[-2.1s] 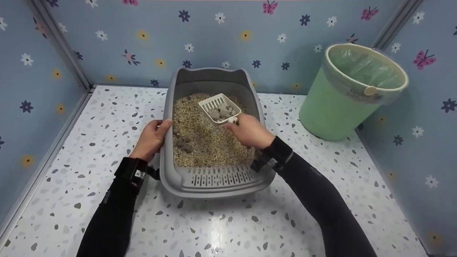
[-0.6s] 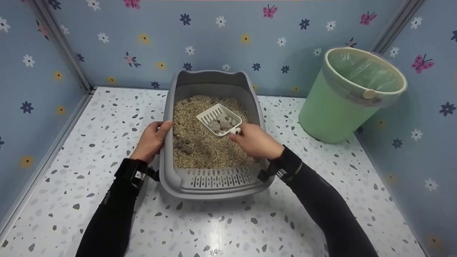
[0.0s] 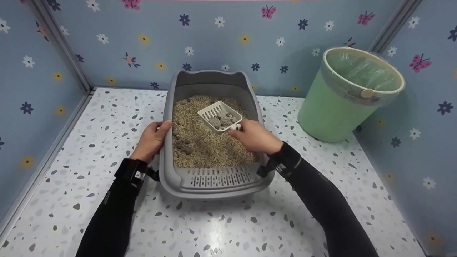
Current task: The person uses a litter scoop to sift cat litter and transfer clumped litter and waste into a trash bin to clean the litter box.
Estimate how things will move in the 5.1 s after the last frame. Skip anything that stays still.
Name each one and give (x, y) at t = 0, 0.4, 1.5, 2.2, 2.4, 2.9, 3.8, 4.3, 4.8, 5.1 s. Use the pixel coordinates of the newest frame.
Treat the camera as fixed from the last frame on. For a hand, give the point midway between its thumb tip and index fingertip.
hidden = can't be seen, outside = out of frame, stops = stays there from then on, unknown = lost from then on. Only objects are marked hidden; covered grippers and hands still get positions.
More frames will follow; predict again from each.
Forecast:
white slotted litter scoop: (221, 117) (223, 115) (263, 84) (347, 59) (358, 61) (361, 66) (360, 56) (327, 46) (247, 97) (233, 125)
bunch of gray litter clumps: (222, 121) (224, 119) (266, 88) (349, 61) (362, 65) (360, 70) hidden hidden hidden hidden
right hand: (225, 130) (231, 130) (271, 101) (346, 76) (359, 79) (365, 83) (369, 79) (331, 66) (258, 105) (245, 128)

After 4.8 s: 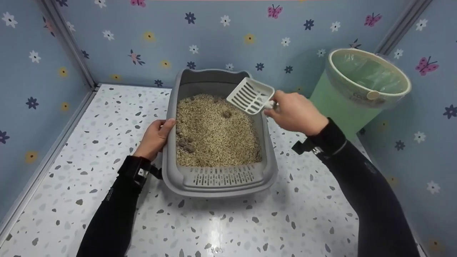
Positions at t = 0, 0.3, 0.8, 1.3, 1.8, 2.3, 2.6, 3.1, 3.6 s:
white slotted litter scoop: (251, 96) (237, 124) (230, 132) (221, 120) (218, 114) (215, 111) (214, 110) (213, 111) (215, 99)
right hand: (263, 105) (249, 127) (241, 123) (229, 119) (222, 116) (217, 114) (218, 114) (217, 116) (215, 111)

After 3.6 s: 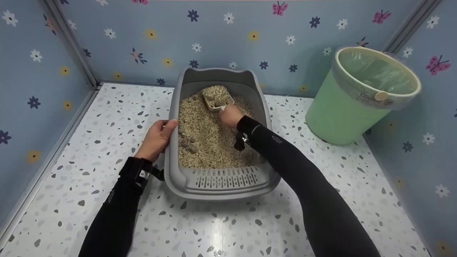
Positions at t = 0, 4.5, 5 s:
white slotted litter scoop: (218, 99) hidden (228, 104)

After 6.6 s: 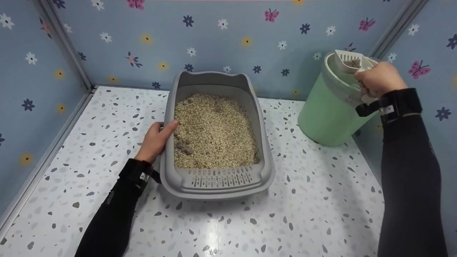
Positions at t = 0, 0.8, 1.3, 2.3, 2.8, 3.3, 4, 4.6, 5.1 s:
white slotted litter scoop: (353, 63) (352, 67) (354, 63) (221, 136) (221, 155) (189, 158) (184, 135) (182, 124) (183, 121)
single gray litter clump: (352, 64) (343, 78) hidden hidden hidden hidden hidden hidden hidden
cluster of dark litter clumps: (185, 148) (185, 148) (185, 148) (185, 148) (185, 148) (182, 145) (183, 131) (183, 120) (183, 119)
right hand: (350, 79) (360, 84) (361, 81) (235, 137) (231, 152) (205, 160) (193, 142) (187, 133) (189, 132)

